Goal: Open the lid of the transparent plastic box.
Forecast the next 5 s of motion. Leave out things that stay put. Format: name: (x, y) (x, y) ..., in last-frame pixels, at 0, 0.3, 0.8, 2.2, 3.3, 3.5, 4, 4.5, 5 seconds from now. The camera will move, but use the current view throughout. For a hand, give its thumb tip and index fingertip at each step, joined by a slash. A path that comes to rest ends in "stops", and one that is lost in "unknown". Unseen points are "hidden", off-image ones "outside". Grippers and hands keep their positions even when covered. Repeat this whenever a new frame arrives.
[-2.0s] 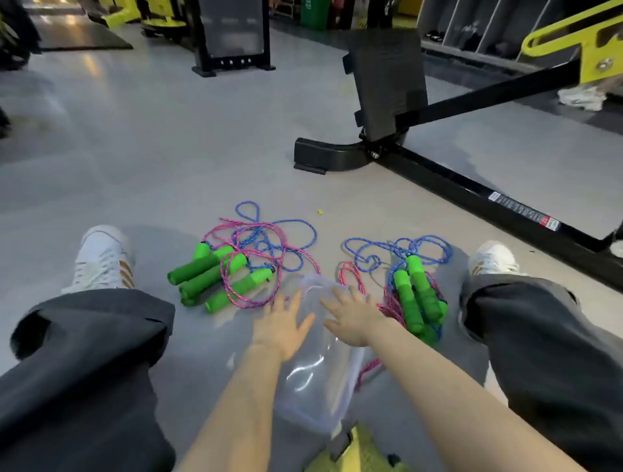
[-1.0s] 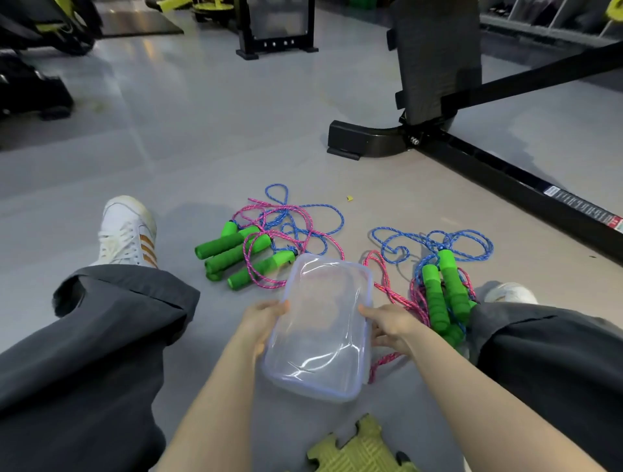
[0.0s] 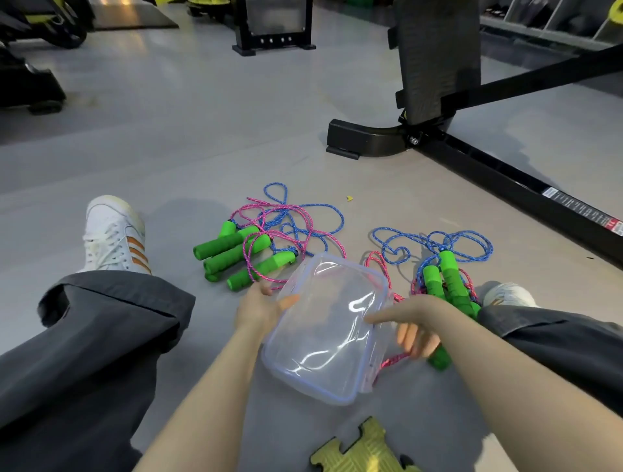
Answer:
transparent plastic box: (326, 333) (323, 329) (316, 321) (315, 306) (310, 312) (301, 282) (314, 317) (309, 324) (318, 327)
clear lid with blue rim: (326, 327) (323, 323) (316, 313) (317, 292) (394, 226) (399, 255) (316, 336) (309, 338) (318, 338)
left hand: (298, 296)/(274, 296) (295, 312)/(285, 309) (269, 295)/(261, 312) (250, 266)/(249, 273) (238, 289)/(240, 295) (233, 265)/(241, 271) (246, 297)/(249, 311) (240, 312)/(236, 319) (251, 309)/(248, 316)
right hand: (364, 324)/(395, 339) (335, 301)/(345, 265) (363, 268)/(380, 273) (394, 276)/(392, 276) (423, 241)/(418, 240) (431, 255)/(423, 255) (365, 295)/(346, 308) (363, 289)/(358, 296) (378, 302)/(379, 308)

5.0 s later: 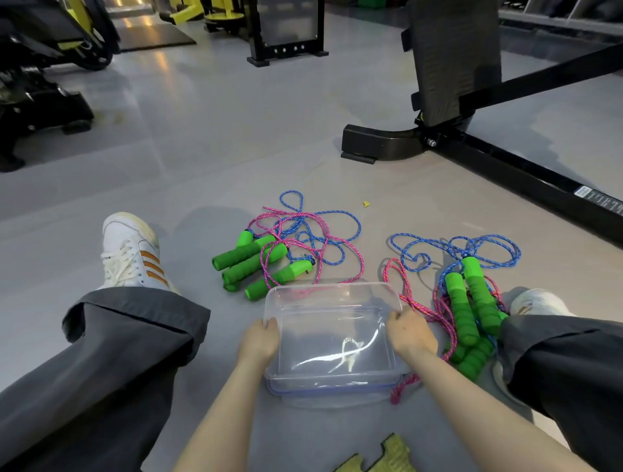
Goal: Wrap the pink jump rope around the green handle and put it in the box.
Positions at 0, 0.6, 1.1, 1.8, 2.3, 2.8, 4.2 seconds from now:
transparent plastic box: (336, 339) (337, 347) (337, 323) stops
pink jump rope with green handles: (275, 253) (275, 253) (275, 253) (225, 196) (250, 169) (306, 148) (311, 69)
left hand: (269, 319)/(266, 326) (276, 300)/(262, 311) (248, 267)/(235, 242) (170, 193)/(183, 178) (178, 142)/(202, 127) (247, 162)/(244, 132) (328, 56)/(331, 82)
right hand: (398, 313)/(399, 318) (387, 293)/(410, 286) (316, 277)/(323, 276) (313, 249)/(320, 242) (279, 211)/(292, 155) (369, 189)/(365, 177) (339, 169)/(337, 179)

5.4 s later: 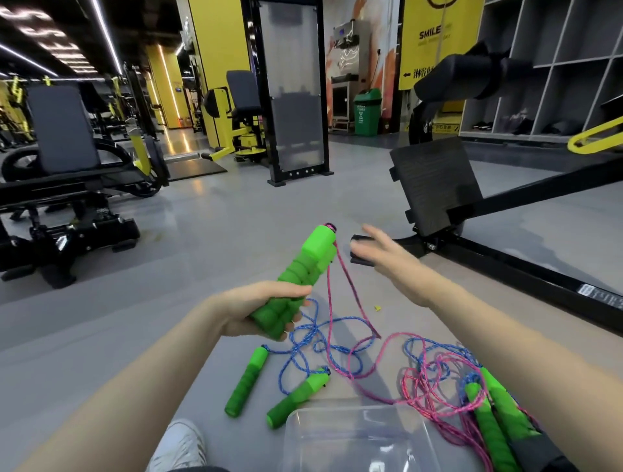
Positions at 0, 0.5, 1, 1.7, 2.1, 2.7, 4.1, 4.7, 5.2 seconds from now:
pink jump rope with green handles: (304, 277) (334, 312) (316, 289) (313, 303) (337, 317) (323, 271) (308, 273) (368, 317) (324, 259)
left hand: (315, 298)/(310, 309) (333, 342)/(338, 337) (313, 267)/(321, 314) (324, 293)/(293, 313) (342, 316)/(314, 332) (321, 257)/(323, 289) (308, 265)/(292, 293) (359, 332)/(347, 313) (325, 254)/(317, 283)
right hand: (346, 250)/(351, 228) (346, 256)/(360, 288) (354, 301)/(348, 292) (349, 303)/(347, 308) (360, 277)/(345, 286) (344, 289)/(338, 297) (355, 294)/(352, 300) (379, 266)/(360, 272) (355, 301)/(344, 302)

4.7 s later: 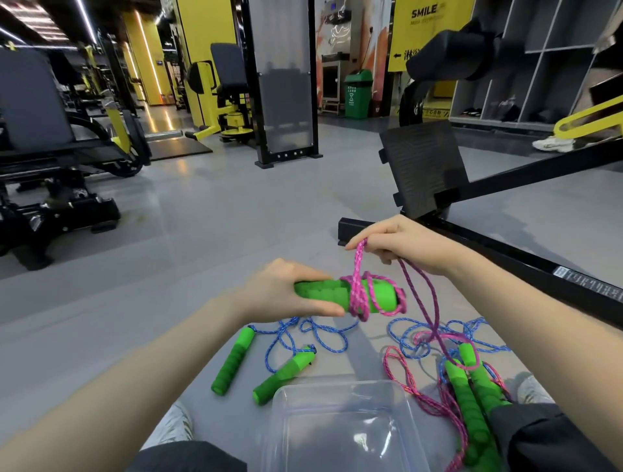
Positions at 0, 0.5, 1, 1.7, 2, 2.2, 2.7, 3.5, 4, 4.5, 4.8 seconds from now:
pink jump rope with green handles: (354, 295) (311, 237) (327, 279) (326, 240) (305, 257) (317, 274) (375, 302) (307, 261) (327, 303) (353, 296) (363, 304)
left hand: (344, 308)/(333, 291) (312, 232)/(304, 262) (327, 289)/(300, 278) (323, 237)/(324, 265) (307, 259)/(283, 278) (320, 283)/(296, 275) (361, 319)/(357, 277) (315, 257)/(287, 292) (333, 279)/(324, 328) (350, 306)/(325, 288) (359, 324)/(330, 292)
right hand: (366, 245)/(347, 251) (341, 279)/(330, 281) (355, 258)/(351, 272) (345, 267)/(333, 275) (342, 272)/(351, 282) (348, 265)/(362, 279) (350, 262)/(369, 269) (339, 267)/(353, 275) (351, 241)/(347, 242) (354, 270)/(351, 268) (346, 278)/(345, 277)

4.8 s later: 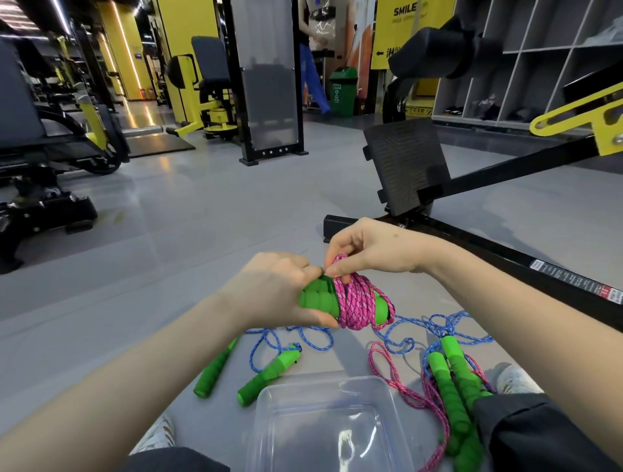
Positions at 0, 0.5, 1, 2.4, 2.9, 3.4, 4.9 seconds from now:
pink jump rope with green handles: (345, 301) (347, 309) (338, 311) (334, 300) (333, 306) (333, 312) (331, 418)
left hand: (340, 321)/(311, 289) (339, 329)/(316, 289) (330, 331)/(316, 293) (329, 313)/(303, 291) (329, 319)/(307, 295) (328, 329)/(309, 299) outside/(297, 423)
right hand: (327, 275)/(326, 274) (323, 289)/(329, 286) (319, 286)/(324, 288) (324, 266)/(324, 294) (324, 264)/(327, 295) (323, 270)/(331, 300) (346, 457)/(339, 400)

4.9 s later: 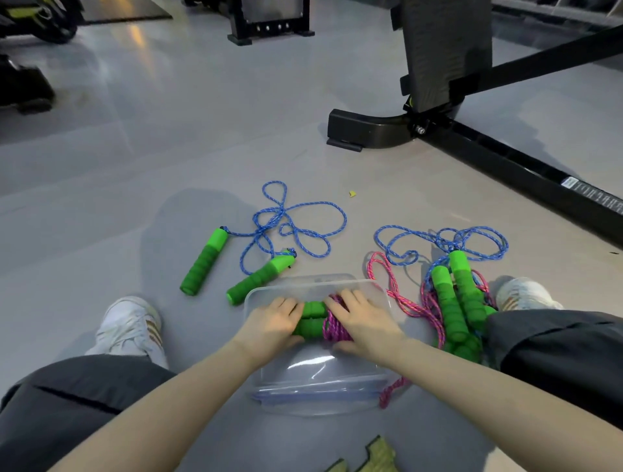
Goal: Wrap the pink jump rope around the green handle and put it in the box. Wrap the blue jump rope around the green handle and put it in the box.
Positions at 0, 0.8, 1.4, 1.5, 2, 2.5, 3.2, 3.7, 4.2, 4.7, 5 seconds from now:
blue jump rope with green handles: (261, 248) (261, 248) (269, 247) (273, 247) (265, 188) (292, 176) (228, 123) (239, 123) (157, 76) (248, 128) (266, 111)
left hand: (289, 370)/(289, 324) (246, 247)/(232, 238) (271, 286)/(247, 283) (268, 285)/(249, 283) (211, 193)/(210, 178) (228, 184)/(223, 161) (206, 145)/(183, 103) (228, 93)/(253, 126) (134, 36)/(172, 68) (235, 84)/(261, 110) (254, 66)/(281, 93)
right hand: (337, 356)/(334, 306) (290, 277)/(295, 267) (289, 267)/(299, 278) (291, 269)/(304, 285) (287, 220)/(297, 154) (316, 195)/(314, 195) (382, 156)/(393, 170) (371, 149)/(376, 173) (393, 186)/(384, 195) (348, 171)/(346, 184) (315, 165)/(312, 170)

